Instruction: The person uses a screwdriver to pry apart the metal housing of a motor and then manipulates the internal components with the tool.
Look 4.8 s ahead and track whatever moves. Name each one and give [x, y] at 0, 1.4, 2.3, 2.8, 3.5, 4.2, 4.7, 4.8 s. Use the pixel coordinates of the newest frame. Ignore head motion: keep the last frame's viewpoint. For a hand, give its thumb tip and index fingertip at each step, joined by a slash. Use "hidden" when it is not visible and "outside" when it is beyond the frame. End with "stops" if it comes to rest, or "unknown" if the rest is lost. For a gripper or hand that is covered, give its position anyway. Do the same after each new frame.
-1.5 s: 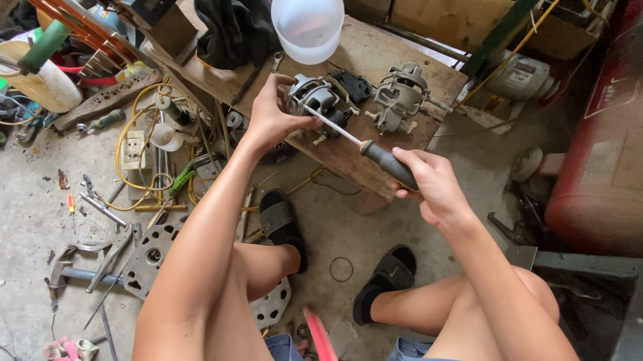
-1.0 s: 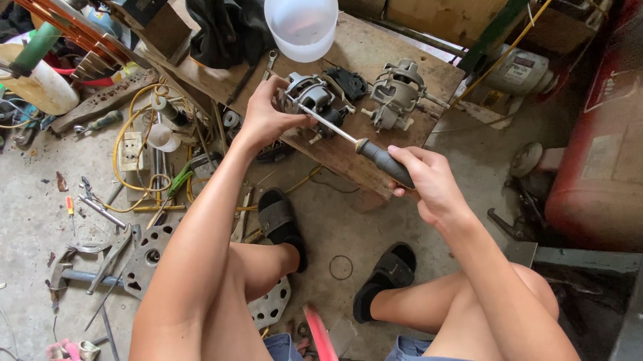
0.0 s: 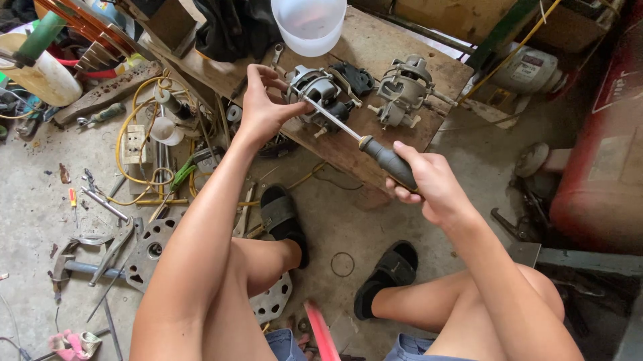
left hand: [312, 107]/[277, 75] [307, 105]/[289, 92] [312, 102]/[290, 90] [307, 101]/[287, 90] [306, 99]/[287, 90] [306, 104]/[286, 95] [306, 102]/[291, 91] [306, 104]/[291, 91]
right hand: [399, 143]/[391, 168] [394, 148]/[386, 162] [402, 137]/[404, 152] [378, 151]/[379, 174] [384, 158]/[398, 146] [386, 147]/[393, 162] [367, 171]/[384, 150] [369, 165]/[389, 154]

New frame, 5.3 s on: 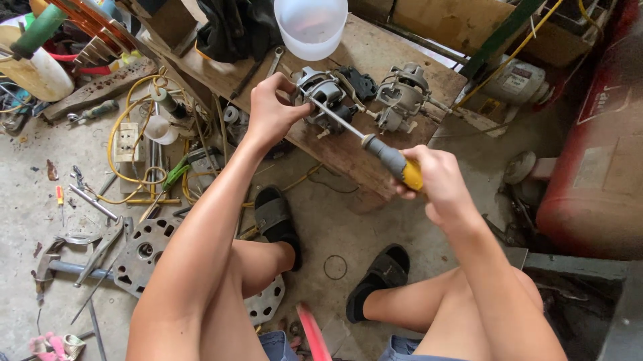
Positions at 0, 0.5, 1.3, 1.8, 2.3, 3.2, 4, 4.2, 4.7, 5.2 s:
gray and yellow handled screwdriver: [369, 141] [365, 143] [373, 134] [376, 135] [371, 137] [364, 139] [365, 135] [366, 134] [381, 132] [371, 136]
left hand: [309, 105]/[292, 96] [307, 104]/[289, 95] [310, 108]/[291, 99] [310, 107]/[292, 99] [312, 102]/[294, 93] [310, 99]/[291, 91] [345, 107]/[354, 123] [350, 107]/[357, 122] [316, 101]/[299, 89] [314, 99]/[297, 82]
right hand: [410, 150]/[394, 165] [382, 157]/[379, 166] [401, 134]/[404, 135] [396, 152]/[406, 139] [383, 161]/[403, 144] [376, 170]/[375, 147] [391, 154]/[411, 143] [403, 152]/[397, 168] [421, 143]/[414, 151] [395, 171]/[408, 140]

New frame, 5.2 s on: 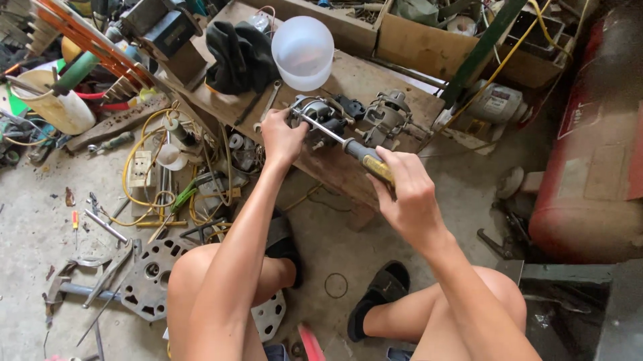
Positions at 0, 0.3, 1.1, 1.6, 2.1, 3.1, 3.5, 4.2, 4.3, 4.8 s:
gray and yellow handled screwdriver: [350, 145] [352, 146] [353, 153] [360, 160] [359, 158] [362, 157] [354, 158] [362, 159] stops
right hand: [373, 177]/[380, 147] [370, 164]/[391, 133] [363, 175]/[380, 162] [383, 163]/[389, 191] [371, 183]/[383, 165] [380, 176]/[380, 163] [373, 187]/[363, 168] [392, 163]/[383, 176] [386, 168]/[379, 164] [373, 170]/[401, 166]

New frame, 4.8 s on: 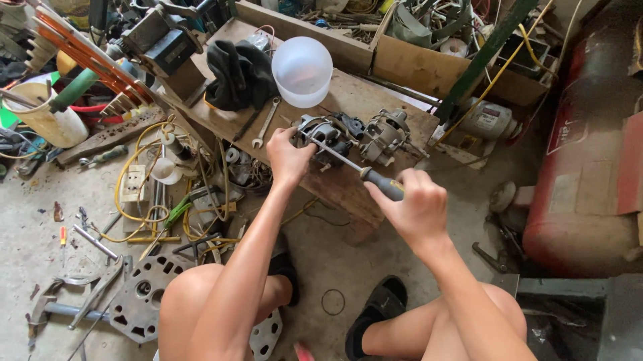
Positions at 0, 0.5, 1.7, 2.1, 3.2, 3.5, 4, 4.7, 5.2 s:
right hand: [372, 185]/[399, 181] [417, 171]/[394, 181] [399, 180]/[388, 195] [374, 209]/[379, 175] [413, 176]/[405, 189] [398, 182]/[405, 166] [400, 175]/[392, 184] [396, 178]/[390, 186] [379, 183]/[404, 163]

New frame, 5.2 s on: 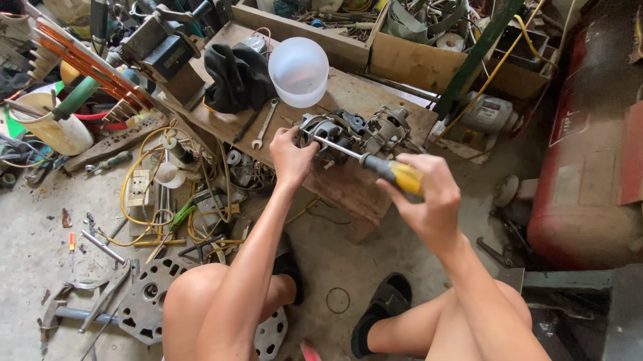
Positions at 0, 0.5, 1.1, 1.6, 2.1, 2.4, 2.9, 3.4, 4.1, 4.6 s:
gray and yellow handled screwdriver: [366, 159] [370, 168] [371, 166] [374, 159] [378, 151] [377, 155] [373, 162] [373, 159] [377, 161] [375, 168]
right hand: [379, 180]/[404, 159] [404, 169]/[398, 179] [409, 161]/[407, 185] [413, 160]/[414, 163] [417, 159]/[428, 145] [429, 156]/[423, 159] [419, 157]/[412, 167] [389, 175]/[432, 139] [395, 178]/[414, 164] [411, 173]/[402, 176]

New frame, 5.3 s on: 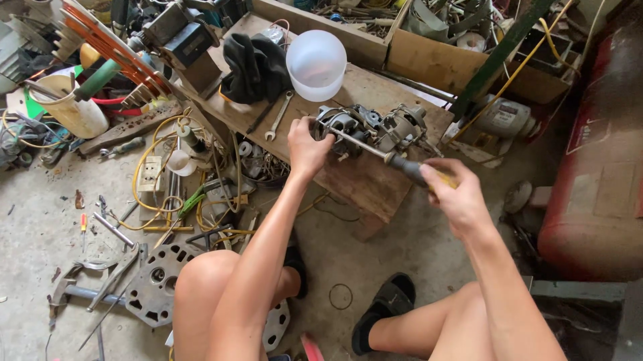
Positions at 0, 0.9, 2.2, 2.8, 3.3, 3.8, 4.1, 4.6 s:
left hand: [331, 133]/[317, 122] [331, 136]/[318, 123] [330, 137]/[317, 126] [330, 136]/[317, 123] [331, 136]/[318, 124] [332, 134]/[318, 123] [333, 134]/[318, 121] [376, 136]/[379, 155]
right hand: [423, 169]/[425, 164] [445, 152]/[445, 143] [458, 151]/[451, 144] [440, 161]/[424, 164] [450, 154]/[436, 164] [421, 164]/[427, 156] [422, 166]/[420, 169] [421, 173]/[429, 164]

